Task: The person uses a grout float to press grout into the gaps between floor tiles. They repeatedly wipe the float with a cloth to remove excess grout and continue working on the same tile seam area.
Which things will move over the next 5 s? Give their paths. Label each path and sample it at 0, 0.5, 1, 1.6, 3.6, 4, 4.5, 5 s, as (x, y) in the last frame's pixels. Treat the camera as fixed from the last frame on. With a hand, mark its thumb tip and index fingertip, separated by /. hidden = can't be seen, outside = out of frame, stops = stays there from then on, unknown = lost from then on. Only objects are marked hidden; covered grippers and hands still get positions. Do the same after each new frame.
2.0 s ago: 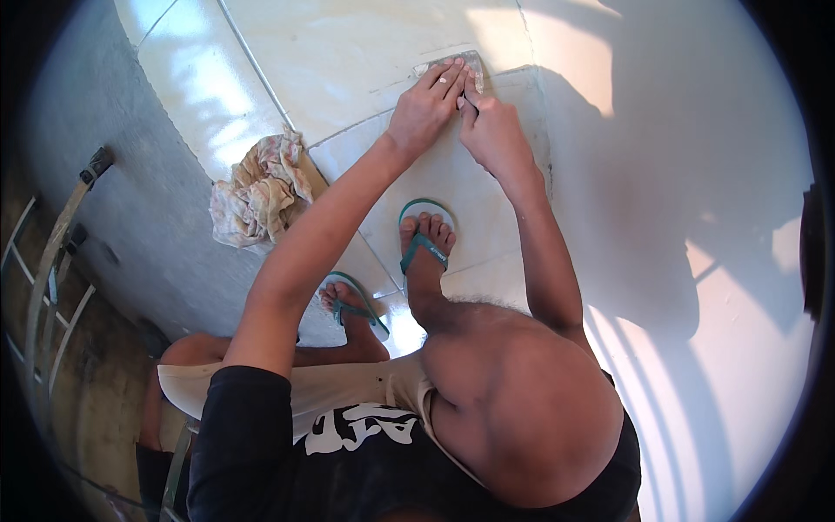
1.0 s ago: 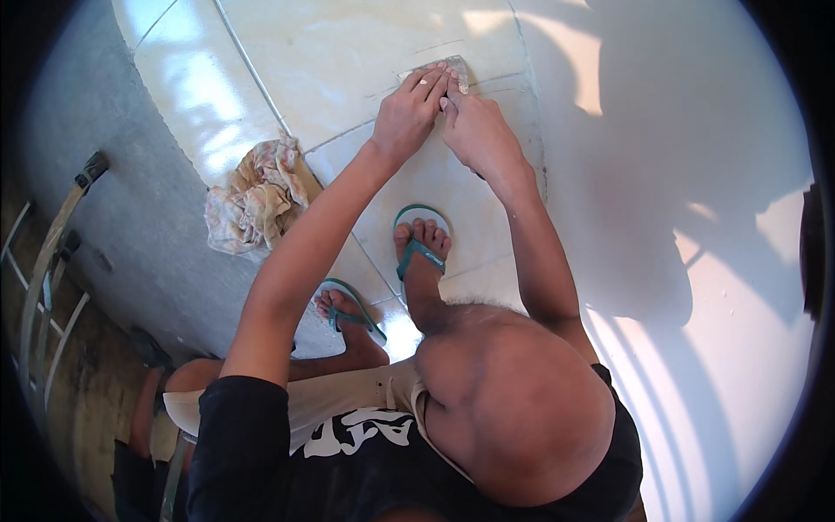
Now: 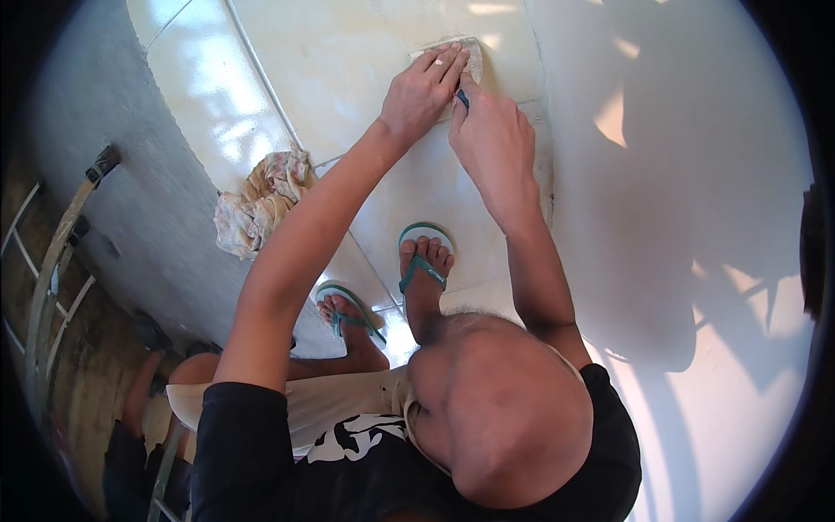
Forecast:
metal scraper with dark and red handle: (463, 81) (437, 116) (418, 104) (523, 120) (548, 142) (545, 150) (543, 182) (545, 142)
left hand: (451, 86)/(466, 53) (427, 113)/(442, 80) (410, 103)/(425, 69) (500, 110)/(526, 84) (528, 128)/(556, 107) (521, 140)/(552, 117) (522, 169)/(554, 147) (524, 131)/(554, 112)
right hand: (462, 103)/(465, 83) (436, 142)/(445, 106) (415, 132)/(425, 92) (516, 145)/(539, 114) (537, 161)/(556, 140) (536, 172)/(556, 144) (532, 202)/(553, 174) (532, 166)/(551, 137)

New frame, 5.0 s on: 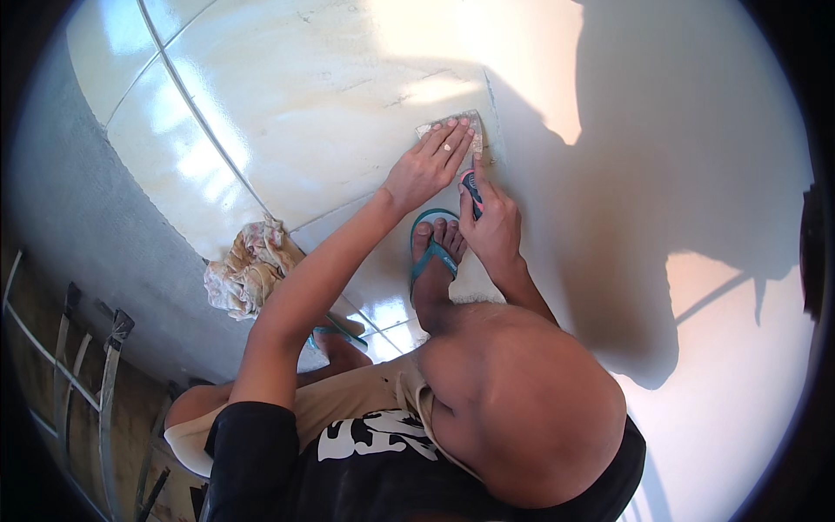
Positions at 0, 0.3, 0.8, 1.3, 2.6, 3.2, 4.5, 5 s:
metal scraper with dark and red handle: (468, 162) (438, 113) (437, 121) (416, 124) (400, 131) (403, 134) (355, 178) (322, 216)
left hand: (447, 157)/(468, 130) (418, 103)/(441, 76) (419, 111)/(438, 83) (401, 116)/(413, 87) (390, 135)/(400, 102) (388, 132)/(407, 97) (345, 160)/(369, 129) (310, 212)/(319, 172)
right hand: (463, 190)/(473, 156) (438, 137)/(440, 107) (439, 142)/(438, 116) (417, 149)/(418, 123) (398, 155)/(408, 124) (395, 133)/(395, 153) (345, 172)/(346, 170) (310, 220)/(315, 217)

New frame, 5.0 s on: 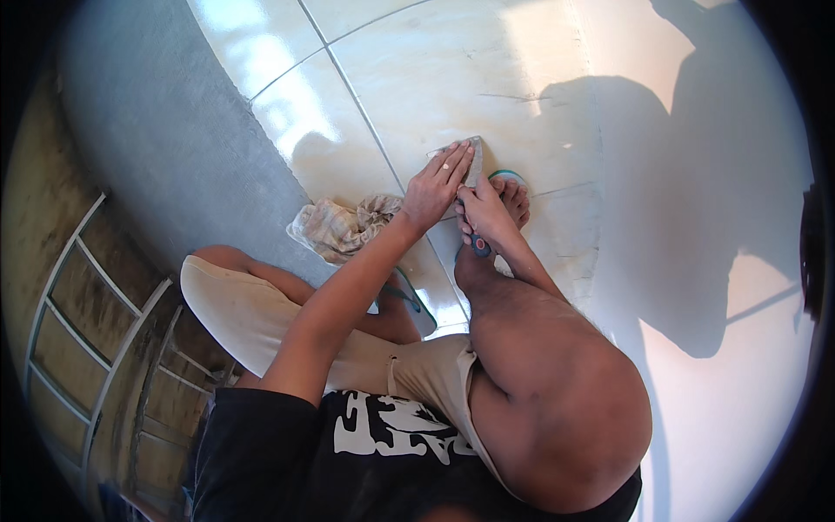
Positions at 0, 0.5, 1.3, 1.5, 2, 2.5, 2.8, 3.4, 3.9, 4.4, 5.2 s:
metal scraper with dark and red handle: (468, 183) (459, 175) (491, 165) (497, 138) (497, 142) (510, 161) (522, 135) (513, 146) (565, 172) (551, 169) (537, 130)
left hand: (458, 177)/(472, 144) (448, 169)/(460, 137) (481, 152)/(504, 127) (482, 130)/(508, 104) (485, 132)/(509, 106) (501, 150)/(522, 121) (504, 136)/(526, 103) (500, 144)/(524, 116) (543, 165)/(568, 142) (527, 157)/(559, 135) (512, 125)/(536, 97)
right hand: (458, 184)/(461, 183) (447, 179)/(454, 177) (481, 164)/(484, 162) (484, 137)/(487, 135) (488, 140)/(489, 143) (505, 157)/(507, 162) (514, 137)/(519, 144) (508, 147)/(512, 155) (563, 172)/(564, 181) (552, 164)/(550, 175) (530, 128)/(538, 142)

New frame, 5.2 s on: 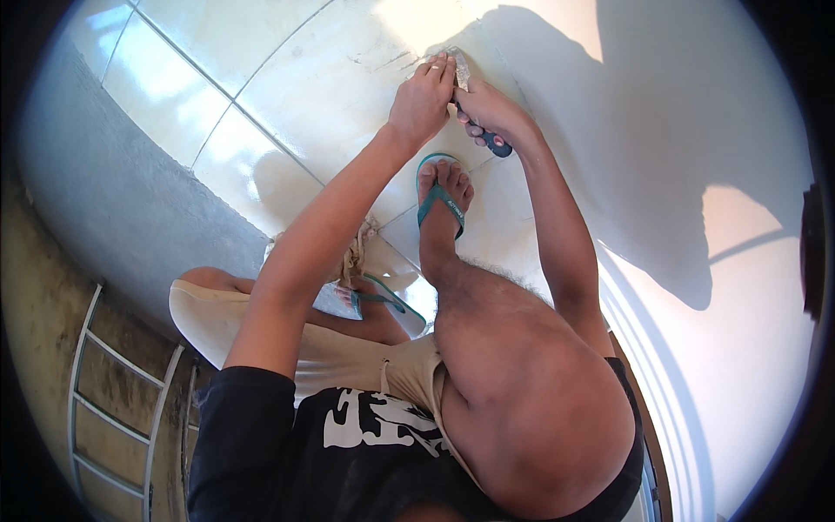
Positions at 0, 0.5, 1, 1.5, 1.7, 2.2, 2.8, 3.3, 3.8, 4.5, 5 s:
metal scraper with dark and red handle: (459, 90) (458, 94) (463, 114) (453, 106) (448, 90) (448, 98) (443, 87) (450, 94) (498, 124) (478, 71) (473, 71)
left hand: (434, 93)/(449, 57) (441, 100)/(452, 64) (441, 114)/(456, 80) (439, 102)/(451, 71) (434, 93)/(443, 60) (428, 90)/(445, 62) (425, 82)/(439, 54) (431, 88)/(442, 61) (476, 115)/(492, 83) (453, 72)/(465, 39) (457, 72)/(469, 42)
right hand: (450, 91)/(463, 102) (454, 96)/(465, 111) (456, 111)/(464, 131) (445, 103)/(456, 126) (440, 93)/(453, 117) (435, 95)/(448, 118) (434, 92)/(445, 105) (439, 97)/(448, 106) (490, 114)/(498, 129) (467, 69)/(475, 80) (463, 67)/(475, 82)

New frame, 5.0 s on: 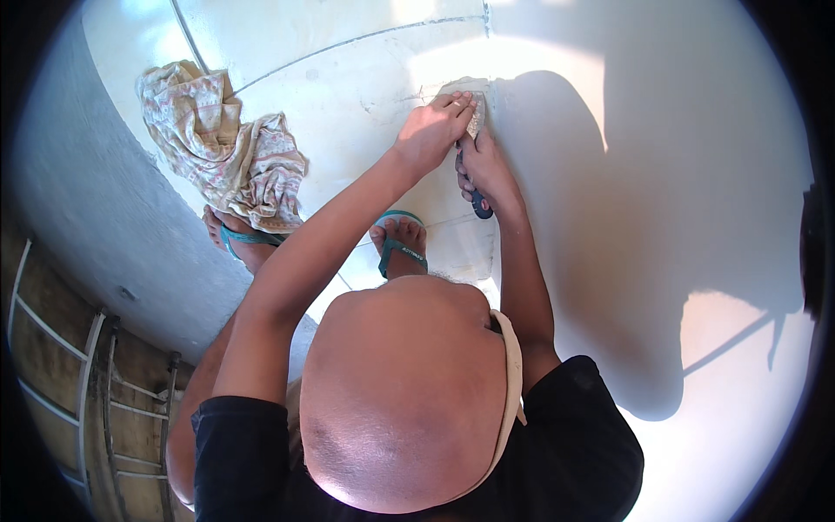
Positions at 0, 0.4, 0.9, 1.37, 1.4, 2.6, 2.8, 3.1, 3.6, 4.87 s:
metal scraper with dark and red handle: (467, 136) (466, 141) (461, 139) (442, 187) (440, 184) (446, 169) (457, 162) (460, 164) (467, 152) (406, 159)
left hand: (450, 128)/(475, 104) (449, 129)/(471, 106) (441, 127)/(465, 103) (429, 185)/(450, 148) (427, 179)/(447, 144) (422, 138)/(432, 152) (432, 120)/(444, 150) (436, 123)/(448, 144) (441, 113)/(458, 136) (380, 128)/(398, 152)
right hand: (461, 130)/(465, 148) (461, 130)/(465, 148) (452, 128)/(458, 145) (437, 183)/(436, 163) (434, 178)/(433, 157) (445, 159)/(453, 152) (451, 146)/(457, 139) (454, 144)/(464, 136) (461, 139)/(472, 131) (401, 153)/(407, 147)

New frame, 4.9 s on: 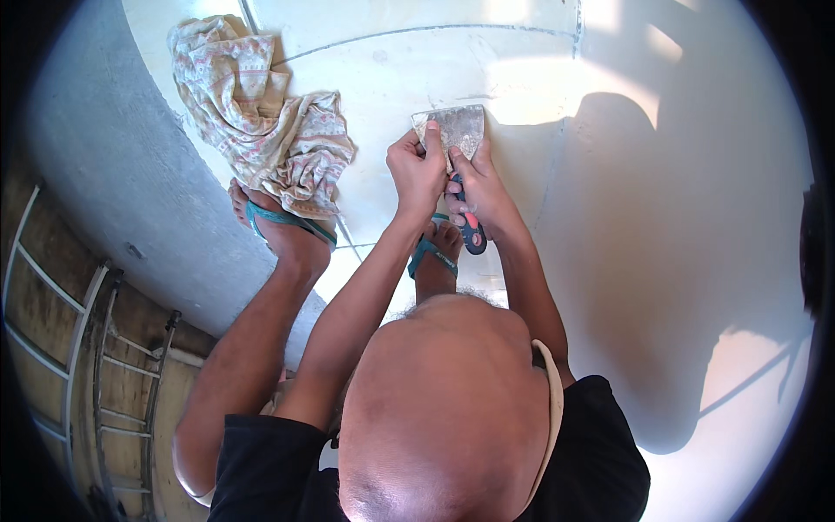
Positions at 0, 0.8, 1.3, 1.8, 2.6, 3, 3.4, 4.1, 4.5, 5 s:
metal scraper with dark and red handle: (454, 161) (456, 170) (449, 169) (441, 178) (424, 139) (406, 114) (409, 118) (404, 110) (407, 117) (411, 109)
left hand: (434, 125)/(447, 151) (435, 130)/(446, 158) (429, 136)/(440, 152) (420, 137)/(435, 155) (397, 101)/(408, 130) (385, 72)/(399, 99) (385, 70)/(396, 95) (384, 65)/(395, 89) (388, 63)/(397, 91) (393, 59)/(402, 85)
right hand: (452, 155)/(457, 147) (453, 162)/(457, 153) (445, 163)/(452, 159) (437, 169)/(447, 166) (414, 130)/(430, 124) (400, 103)/(416, 106) (398, 100)/(410, 105) (398, 97)/(400, 104) stops

